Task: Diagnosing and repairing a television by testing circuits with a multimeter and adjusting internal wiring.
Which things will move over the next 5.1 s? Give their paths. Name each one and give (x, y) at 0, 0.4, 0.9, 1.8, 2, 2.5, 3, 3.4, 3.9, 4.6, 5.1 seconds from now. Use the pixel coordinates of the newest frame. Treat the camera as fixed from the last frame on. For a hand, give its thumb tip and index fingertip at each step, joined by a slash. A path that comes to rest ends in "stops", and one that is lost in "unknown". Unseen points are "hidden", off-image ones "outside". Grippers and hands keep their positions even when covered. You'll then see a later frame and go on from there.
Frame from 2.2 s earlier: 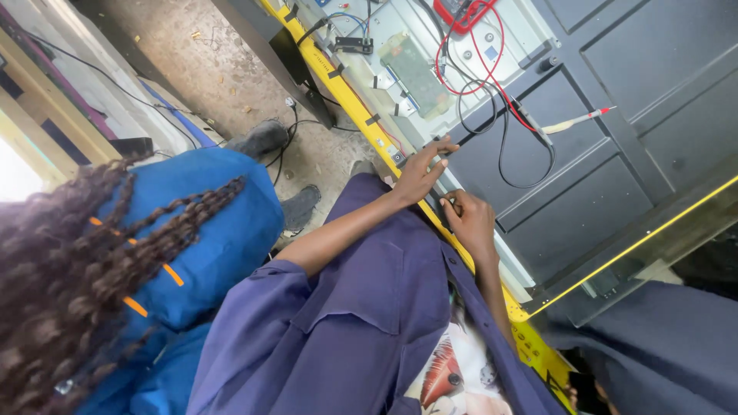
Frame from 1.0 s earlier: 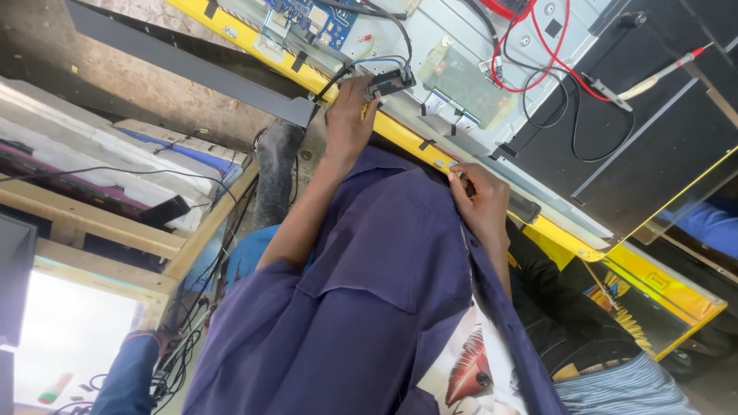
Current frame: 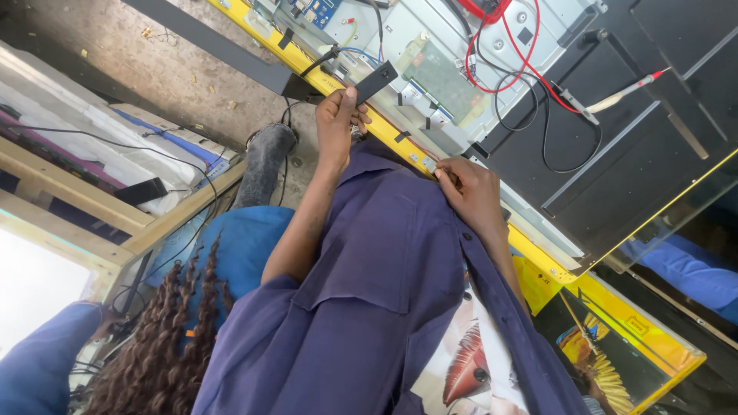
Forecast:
black power socket module with wires: (372, 83) (382, 85) (384, 86) (349, 70) (352, 71) (354, 68) (354, 68) (352, 70) stops
left hand: (351, 92)/(364, 103) (363, 97)/(373, 100) (365, 98)/(371, 96) (323, 64)/(346, 52) (325, 62)/(346, 49) (343, 63)/(347, 48) (348, 63)/(345, 46) (346, 69)/(335, 61) (340, 74)/(334, 60) (344, 85)/(330, 60) (390, 91)/(406, 69)
right hand: (436, 169)/(436, 164) (440, 171)/(439, 166) (437, 171)/(435, 167) (437, 172)/(434, 170) (438, 173)/(435, 170) (439, 173)/(436, 170) (441, 171)/(438, 168) (454, 152)/(457, 148) (455, 136)/(484, 108) (463, 134)/(483, 110) (462, 132)/(486, 106)

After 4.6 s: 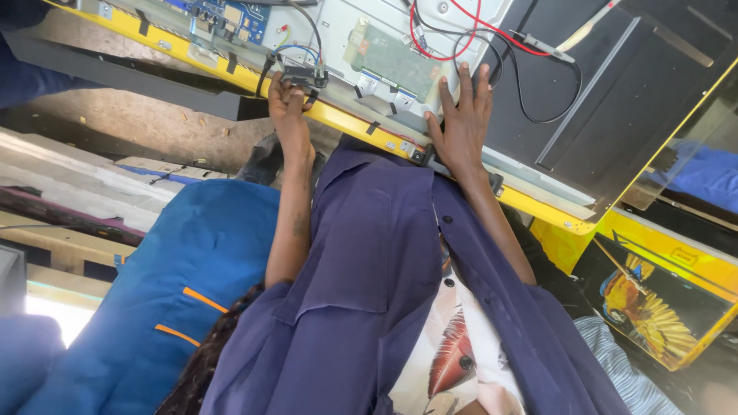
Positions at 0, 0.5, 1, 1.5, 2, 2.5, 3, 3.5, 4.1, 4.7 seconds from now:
small white plastic piece: hidden hidden (367, 25) outside (405, 101) (389, 148) (380, 199) (397, 218) (317, 254) (316, 268)
left hand: (297, 94)/(278, 73) (339, 88)/(346, 62) (352, 59)/(368, 29) (350, 27)/(361, 33) (402, 99)/(403, 93) (387, 145)/(388, 143) (374, 187)/(381, 186) (389, 213)/(397, 222) (315, 265)/(313, 268) (313, 269)/(312, 270)
right hand: (426, 110)/(439, 80) (425, 108)/(440, 75) (427, 110)/(442, 79) (430, 113)/(442, 81) (417, 126)/(435, 90) (392, 144)/(391, 130) (377, 208)/(388, 210) (403, 185)/(408, 196) (325, 234)/(330, 240) (324, 254)/(326, 258)

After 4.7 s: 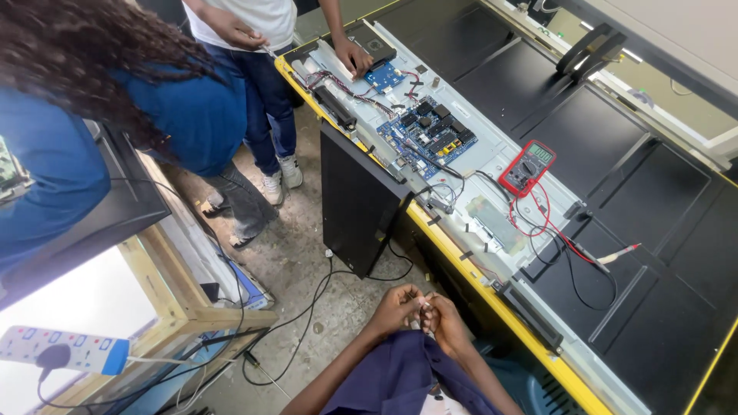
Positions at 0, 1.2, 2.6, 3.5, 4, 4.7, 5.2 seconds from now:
small white plastic piece: (424, 302) (414, 300) (420, 302) (423, 303) (443, 293) (430, 295) (416, 305)
left hand: (425, 298)/(421, 302) (414, 295)/(418, 294) (400, 289)/(404, 294) (422, 299)/(427, 298) (441, 296)/(438, 296) (427, 293)/(427, 291) (417, 307)/(408, 308)
right hand: (427, 302)/(429, 305) (415, 298)/(414, 310) (416, 300)/(415, 309) (425, 299)/(424, 309) (443, 287)/(445, 301) (430, 297)/(431, 298) (418, 304)/(419, 309)

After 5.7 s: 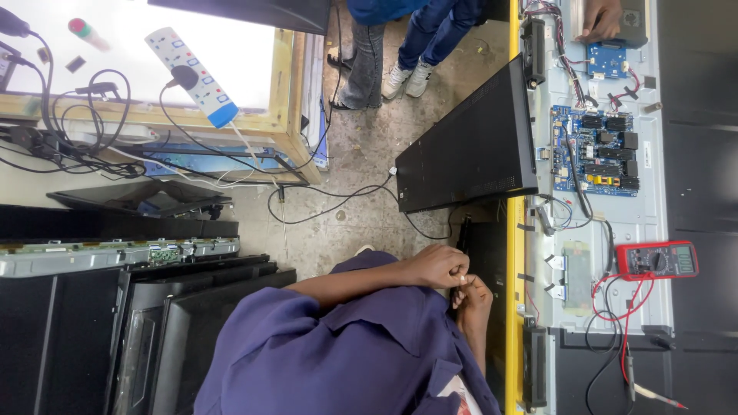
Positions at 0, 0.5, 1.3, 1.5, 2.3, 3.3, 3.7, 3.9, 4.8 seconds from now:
small white plastic piece: (464, 280) (454, 278) (465, 271) (464, 270) (491, 276) stops
left hand: (463, 275)/(456, 271) (452, 258)/(446, 262) (469, 271)/(469, 270) (468, 266)/(469, 269) (497, 274)/(493, 276) (498, 275)/(492, 280) (496, 275)/(491, 280) (501, 275)/(493, 281) (494, 282)/(493, 277)
right hand: (460, 283)/(459, 287) (453, 278)/(451, 280) (470, 272)/(462, 275) (465, 274)/(460, 272) (495, 277)/(488, 276) (486, 286)/(489, 281) (490, 289)/(489, 285) (491, 288)/(489, 285) (502, 280)/(495, 282)

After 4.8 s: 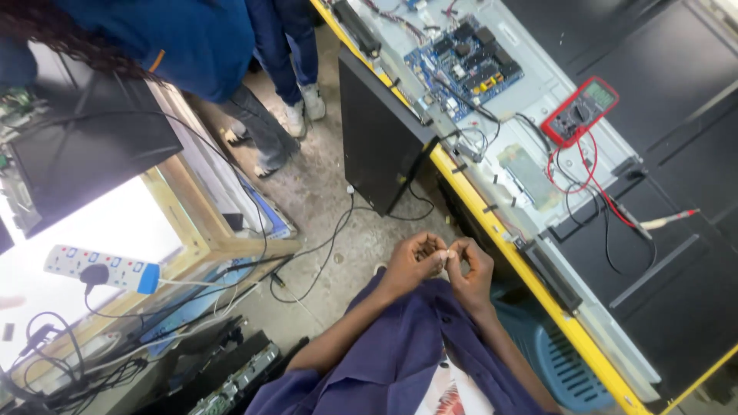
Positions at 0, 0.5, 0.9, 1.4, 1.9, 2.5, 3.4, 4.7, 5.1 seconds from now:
left hand: (447, 254)/(446, 249) (450, 254)/(444, 254) (439, 252)/(440, 252) (441, 251)/(440, 251) (440, 248)/(440, 250) (448, 256)/(445, 257) (270, 199)/(278, 185) (391, 228)/(394, 216) (372, 210)/(374, 201)
right hand: (451, 249)/(448, 254) (452, 249)/(449, 259) (441, 247)/(441, 257) (446, 247)/(444, 263) (439, 251)/(431, 256) (438, 257)/(438, 259) (605, 183)/(602, 185) (485, 223)/(483, 225) (560, 197)/(565, 197)

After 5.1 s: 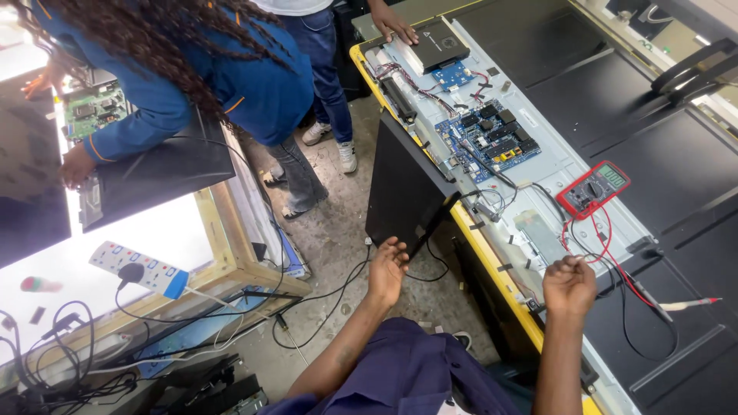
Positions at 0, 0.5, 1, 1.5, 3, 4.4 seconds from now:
small white plastic piece: hidden (450, 292) (448, 298) (447, 295) (533, 286) hidden
left hand: (393, 249)/(396, 241) (453, 288)/(450, 300) (450, 296)/(445, 302) (446, 296)/(443, 300) (537, 284)/(536, 282) (490, 215)/(489, 219)
right hand: (572, 259)/(577, 260) (454, 290)/(449, 292) (453, 290)/(448, 296) (453, 290)/(445, 291) (533, 284)/(529, 278) (509, 191)/(512, 201)

